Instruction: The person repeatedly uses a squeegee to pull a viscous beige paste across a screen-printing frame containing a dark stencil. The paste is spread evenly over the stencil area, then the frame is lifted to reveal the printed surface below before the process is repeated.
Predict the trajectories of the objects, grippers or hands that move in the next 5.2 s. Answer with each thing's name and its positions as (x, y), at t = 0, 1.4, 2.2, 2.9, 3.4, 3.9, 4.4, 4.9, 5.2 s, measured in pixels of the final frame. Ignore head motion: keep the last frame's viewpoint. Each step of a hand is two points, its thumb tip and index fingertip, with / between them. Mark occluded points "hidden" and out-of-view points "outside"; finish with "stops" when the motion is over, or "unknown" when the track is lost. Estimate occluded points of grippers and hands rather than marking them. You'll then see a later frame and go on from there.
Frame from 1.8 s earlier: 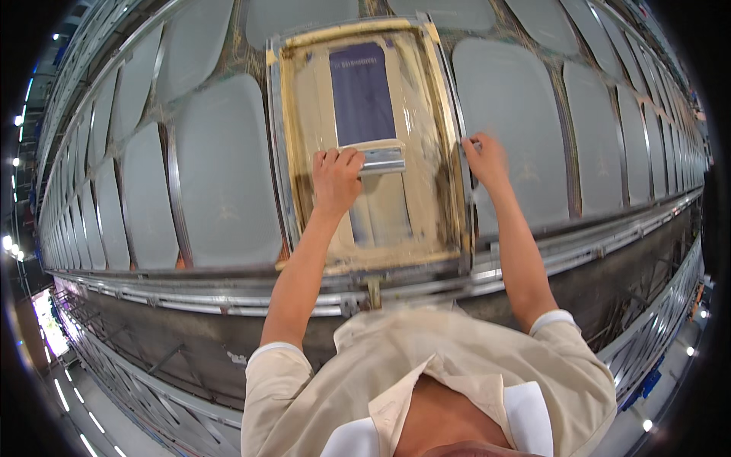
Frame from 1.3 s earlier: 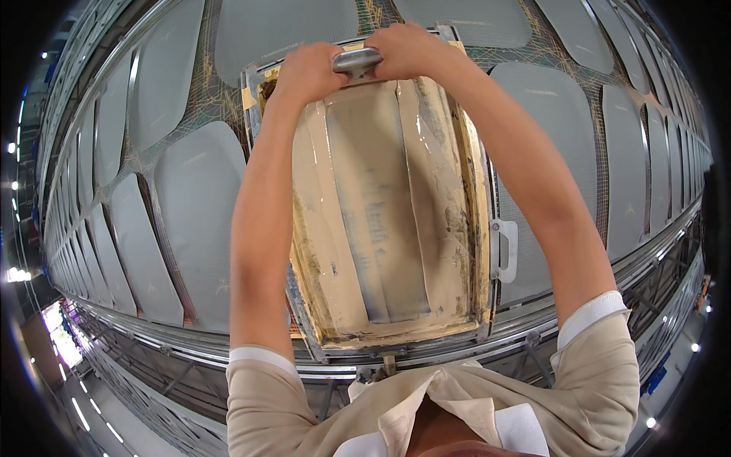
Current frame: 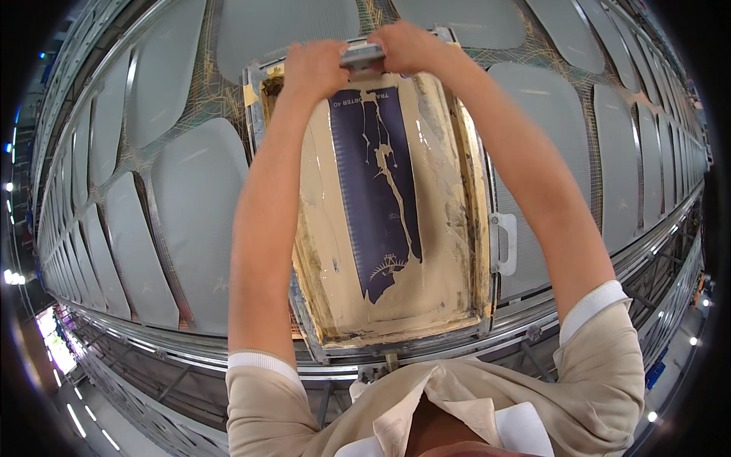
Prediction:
metal-handled squeegee: (360, 56) (401, 320) (251, 344) (191, 125) (207, 196) (233, 295) (194, 112) (231, 278) (243, 319)
screen-printing frame with dark stencil: (376, 185) (384, 181) (251, 217) (236, 222) stops
left hand: (341, 72)/(340, 61) (374, 327)/(381, 316) (240, 344)/(240, 338) (185, 139)/(185, 129) (200, 208)/(200, 199) (220, 296)/(220, 291) (189, 128)/(189, 118) (217, 281)/(216, 276) (233, 324)/(230, 317)
right hand: (374, 69)/(377, 56) (507, 186)/(507, 188) (315, 223)/(325, 222) (198, 137)/(205, 118) (222, 204)/(223, 191) (253, 296)/(248, 290) (209, 123)/(214, 113) (249, 278)/(245, 269) (275, 259)/(292, 241)

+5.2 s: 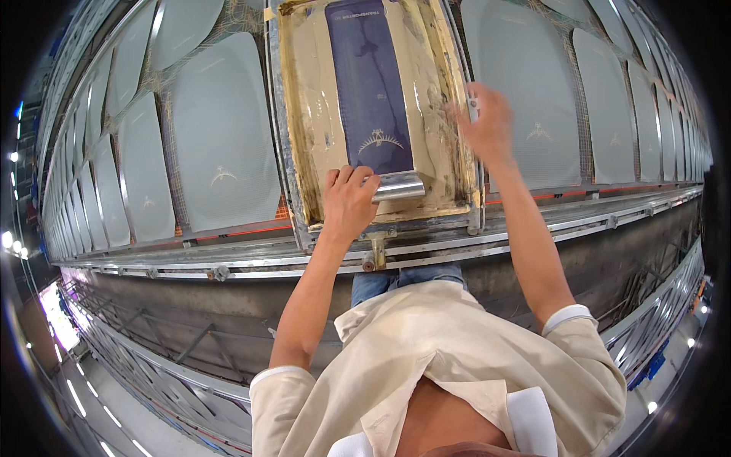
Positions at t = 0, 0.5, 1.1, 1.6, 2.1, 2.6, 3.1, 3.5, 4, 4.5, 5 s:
metal-handled squeegee: (391, 187) (336, 196) (238, 241) (218, 98) (218, 95) (180, 75) (220, 140) (211, 57) (217, 78) (238, 210) (218, 48)
screen-printing frame with dark stencil: (371, 97) (326, 99) (242, 132) stops
left hand: (370, 198)/(376, 183) (311, 206)/(316, 192) (227, 245)/(226, 236) (203, 111)/(208, 99) (210, 104)/(208, 95) (181, 88)/(176, 89) (219, 152)/(210, 153) (205, 70)/(204, 61) (210, 90)/(208, 83) (223, 213)/(224, 206) (208, 59)/(208, 50)
right hand: (454, 112)/(467, 101) (429, 82)/(437, 92) (303, 107)/(315, 114) (369, 150)/(378, 144) (437, 221)/(441, 219) (435, 217)/(439, 217) (387, 142)/(395, 136) (213, 63)/(220, 49) (232, 80)/(233, 72) (258, 208)/(251, 200) (232, 49)/(232, 40)

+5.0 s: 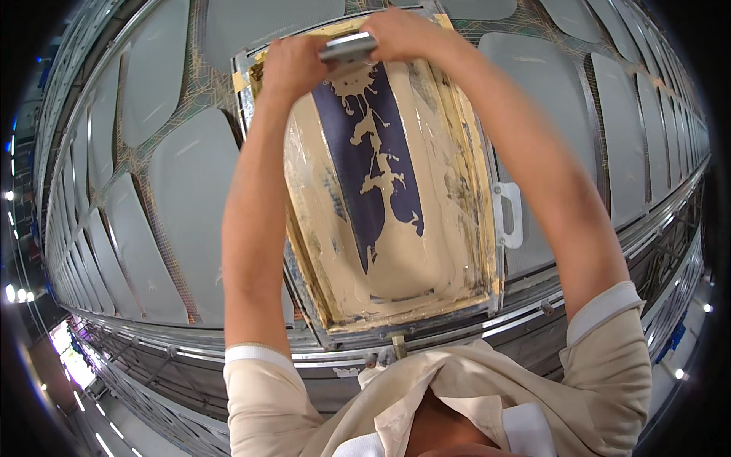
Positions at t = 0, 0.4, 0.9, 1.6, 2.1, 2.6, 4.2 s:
metal-handled squeegee: (347, 48) (346, 55) (409, 280) (397, 299) (258, 329) (239, 265) (238, 255)
screen-printing frame with dark stencil: (370, 171) (370, 171) (370, 171) (365, 168) (234, 207) (233, 218) (233, 218)
left hand: (332, 61)/(328, 48) (335, 75)/(331, 59) (384, 285)/(393, 273) (361, 307)/(368, 298) (247, 333)/(247, 329) (223, 268)/(224, 261) (228, 262)/(224, 255)
right hand: (373, 54)/(370, 41) (377, 66)/(374, 55) (422, 279)/(429, 259) (501, 165)/(500, 172) (319, 191)/(333, 190) (330, 203)/(347, 200) (257, 259)/(253, 250)

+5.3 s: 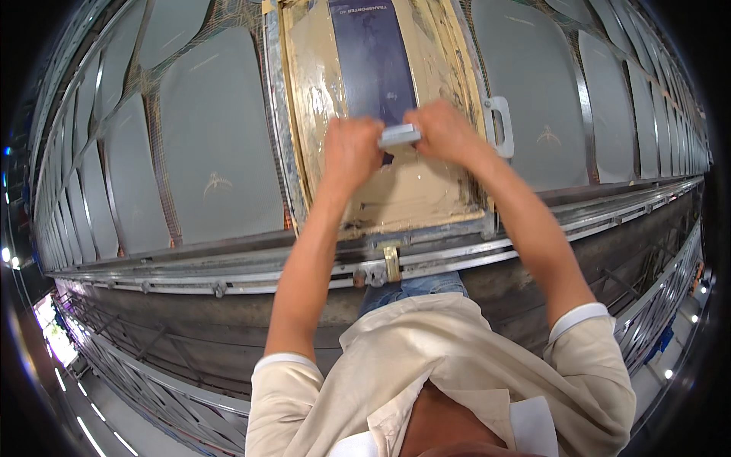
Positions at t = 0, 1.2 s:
metal-handled squeegee: (397, 136) (238, 246)
screen-printing frame with dark stencil: (379, 101) (227, 131)
left hand: (377, 145)/(378, 134) (230, 259)/(227, 247)
right hand: (411, 141)/(414, 130) (314, 104)/(322, 108)

